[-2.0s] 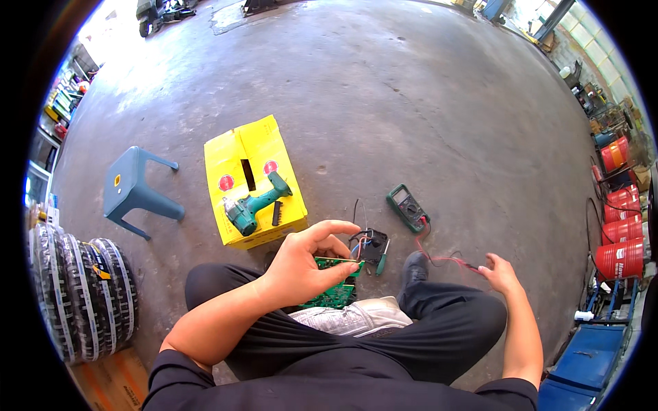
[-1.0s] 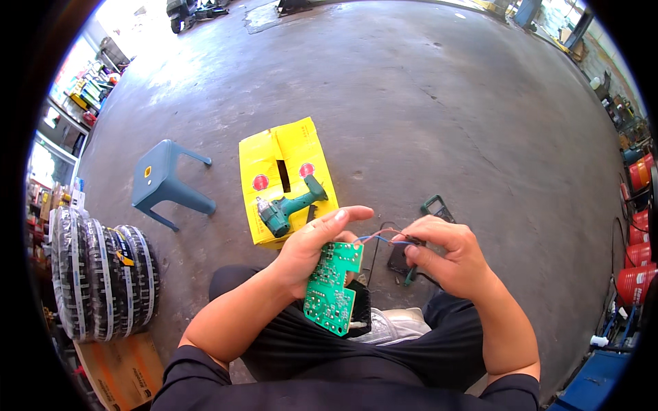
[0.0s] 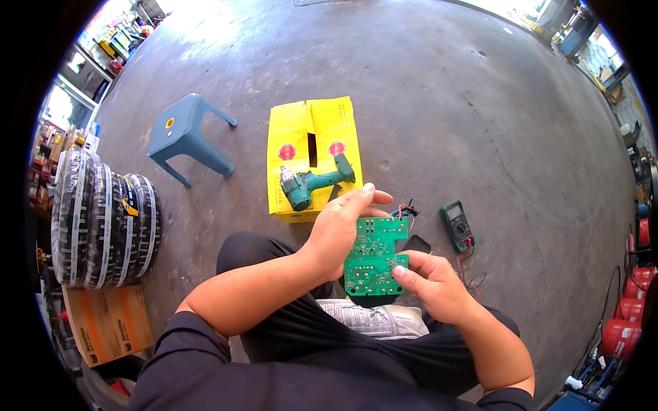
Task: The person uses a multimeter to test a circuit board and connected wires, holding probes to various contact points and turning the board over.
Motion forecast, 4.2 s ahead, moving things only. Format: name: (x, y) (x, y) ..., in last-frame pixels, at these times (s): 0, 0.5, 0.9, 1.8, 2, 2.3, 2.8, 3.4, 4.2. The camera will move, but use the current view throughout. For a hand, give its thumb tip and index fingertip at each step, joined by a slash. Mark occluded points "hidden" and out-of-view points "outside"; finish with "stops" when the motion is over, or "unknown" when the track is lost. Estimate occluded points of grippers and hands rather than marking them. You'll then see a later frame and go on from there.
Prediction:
circuit board with attached wires: (374, 256) (396, 248) (403, 247) (400, 246) (400, 247) (400, 247) (401, 246) (405, 245) (432, 247)
black plastic housing shell: (374, 291) (386, 290) (397, 289) (397, 290) (397, 291) (396, 290) (397, 291) (401, 286) (365, 279)
left hand: (367, 184)/(389, 200) (356, 171)/(395, 201) (374, 187)/(396, 210) (371, 188)/(391, 207) (373, 188)/(394, 206) (372, 188)/(393, 201) (374, 192)/(392, 197) (375, 190)/(396, 210) (398, 195)/(396, 208)
right hand: (394, 270)/(380, 268) (418, 265)/(401, 258) (427, 263)/(408, 257) (430, 266)/(406, 253) (432, 266)/(405, 252) (441, 264)/(406, 253) (441, 264)/(406, 252) (427, 260)/(409, 254) (443, 269)/(404, 235)

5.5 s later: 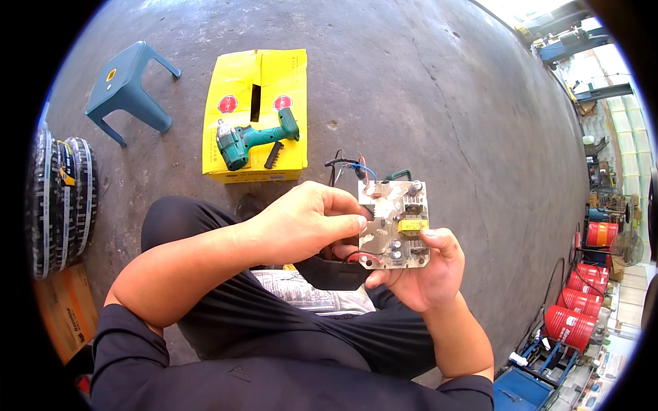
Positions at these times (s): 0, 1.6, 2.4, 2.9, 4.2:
circuit board with attached wires: (394, 224) (404, 225) (395, 234) (387, 230) (408, 221)
black plastic housing shell: (332, 267) (337, 272) (325, 265) (324, 260) (354, 259)
left hand: (365, 223)/(367, 227) (369, 228)/(375, 227) (358, 186)/(367, 186) (354, 184)/(356, 188) (363, 238)/(366, 214)
right hand: (429, 231)/(377, 207) (438, 249)/(374, 207) (430, 257)/(361, 211) (421, 247)/(357, 211) (435, 231)/(388, 208)

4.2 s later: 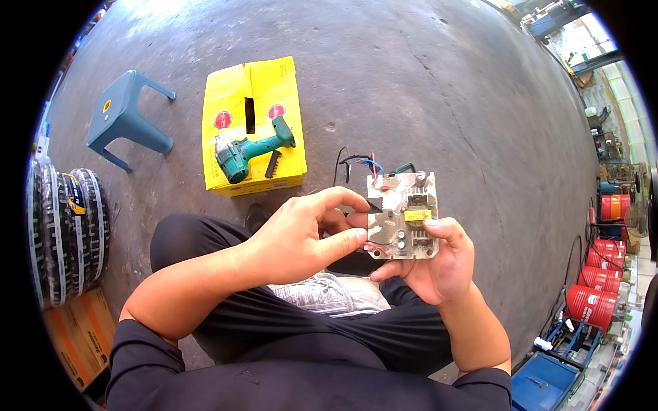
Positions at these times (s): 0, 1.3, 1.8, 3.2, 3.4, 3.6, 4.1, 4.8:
circuit board with attached wires: (403, 216) (395, 213) (389, 217) (402, 219) (408, 218) stops
black plastic housing shell: (353, 259) (345, 254) (329, 237) (322, 277) (338, 285) (333, 284) (340, 287) (341, 283)
left hand: (358, 237)/(361, 213) (353, 229)/(357, 212) (368, 249)/(364, 215) (344, 198)/(338, 197) (348, 209)/(343, 208) (354, 219)/(355, 214) (365, 228)/(367, 222) (365, 231)/(366, 227)
right hand: (432, 223)/(382, 204) (442, 199)/(377, 198) (405, 237)/(375, 193) (458, 195)/(371, 200) (461, 195)/(375, 199) (461, 193)/(382, 193) unknown

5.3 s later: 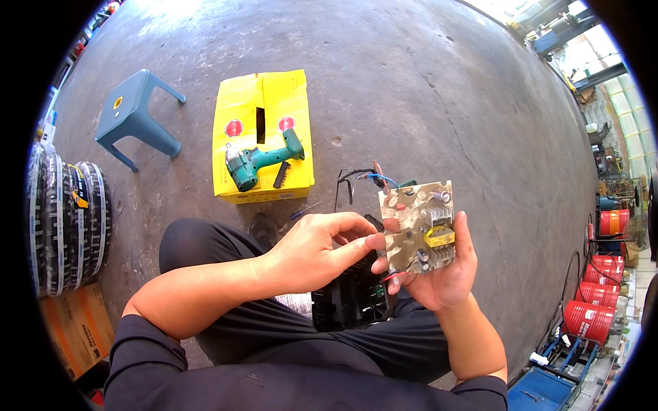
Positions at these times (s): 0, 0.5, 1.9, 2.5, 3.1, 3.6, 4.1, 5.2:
circuit board with attached wires: (417, 228) (423, 227) (470, 207) (470, 208) (464, 208) stops
black plastic housing shell: (351, 291) (352, 286) (377, 288) (384, 285) (378, 283) (376, 283) (375, 283) (376, 276)
left hand: (373, 243)/(373, 239) (371, 247)/(371, 238) (379, 254)/(376, 264) (384, 253)/(376, 262) (375, 251)/(372, 263) (373, 253)/(370, 262) (376, 251)/(366, 260) (376, 243)/(371, 254)
right hand: (463, 210)/(393, 204) (468, 208)/(395, 210) (508, 204)/(449, 185) (506, 204)/(446, 187) (503, 202)/(442, 187) (500, 201)/(447, 179) (498, 200)/(443, 181) (501, 202)/(440, 186)

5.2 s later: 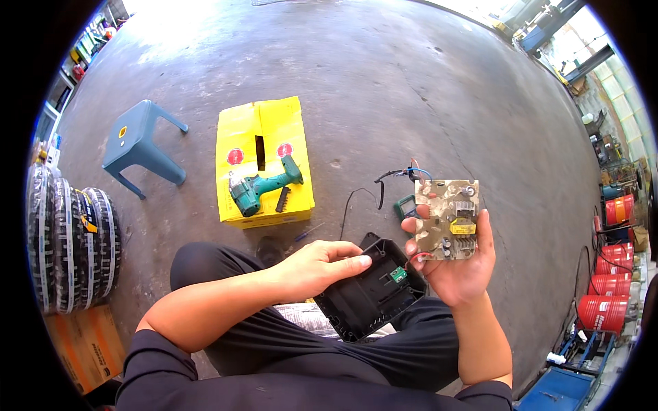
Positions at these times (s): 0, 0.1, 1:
circuit board with attached wires: (447, 220) (446, 220) (432, 224)
black plastic housing shell: (372, 289) (370, 287) (360, 262)
left hand: (369, 258)/(367, 269) (367, 258)/(364, 265) (359, 259)/(357, 225)
right hand: (488, 208)/(426, 200) (488, 209)/(425, 200) (474, 212)/(410, 206)

